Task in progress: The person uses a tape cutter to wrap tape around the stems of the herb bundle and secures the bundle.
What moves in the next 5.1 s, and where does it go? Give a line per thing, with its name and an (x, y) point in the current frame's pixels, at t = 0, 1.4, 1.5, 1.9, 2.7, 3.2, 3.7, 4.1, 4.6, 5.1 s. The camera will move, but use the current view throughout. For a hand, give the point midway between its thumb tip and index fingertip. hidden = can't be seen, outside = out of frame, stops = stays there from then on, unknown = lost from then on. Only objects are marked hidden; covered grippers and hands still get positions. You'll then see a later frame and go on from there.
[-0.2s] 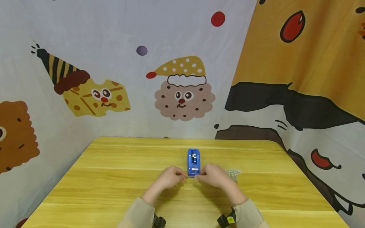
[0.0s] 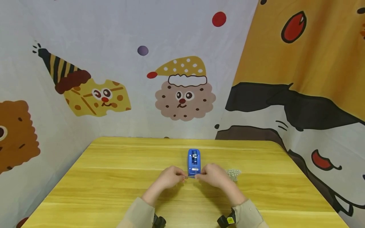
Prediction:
left hand: (187, 179) (186, 178) (186, 177) (186, 177) (185, 173) (189, 156) stops

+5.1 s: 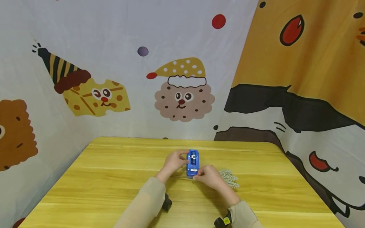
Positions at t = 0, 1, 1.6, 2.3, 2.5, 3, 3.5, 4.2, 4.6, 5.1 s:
dried herb bundle with thin stems: (227, 179) (227, 179) (230, 176) (233, 174) stops
left hand: (190, 157) (190, 157) (185, 172) (184, 175) (183, 174) stops
right hand: (197, 180) (195, 184) (197, 180) (201, 176) (201, 175) (200, 172) (199, 173) (200, 175) (199, 174) (199, 172)

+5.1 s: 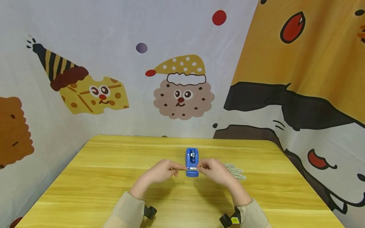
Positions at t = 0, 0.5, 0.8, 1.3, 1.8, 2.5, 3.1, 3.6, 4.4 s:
dried herb bundle with thin stems: (233, 172) (233, 171) (233, 172) (233, 171) (237, 171) (240, 179) (239, 184) stops
left hand: (182, 171) (182, 171) (182, 172) (182, 171) (183, 174) (179, 183) (178, 189) (178, 191) (176, 192)
right hand: (199, 170) (199, 170) (199, 171) (198, 171) (203, 174) (206, 182) (205, 188) (205, 190) (204, 191)

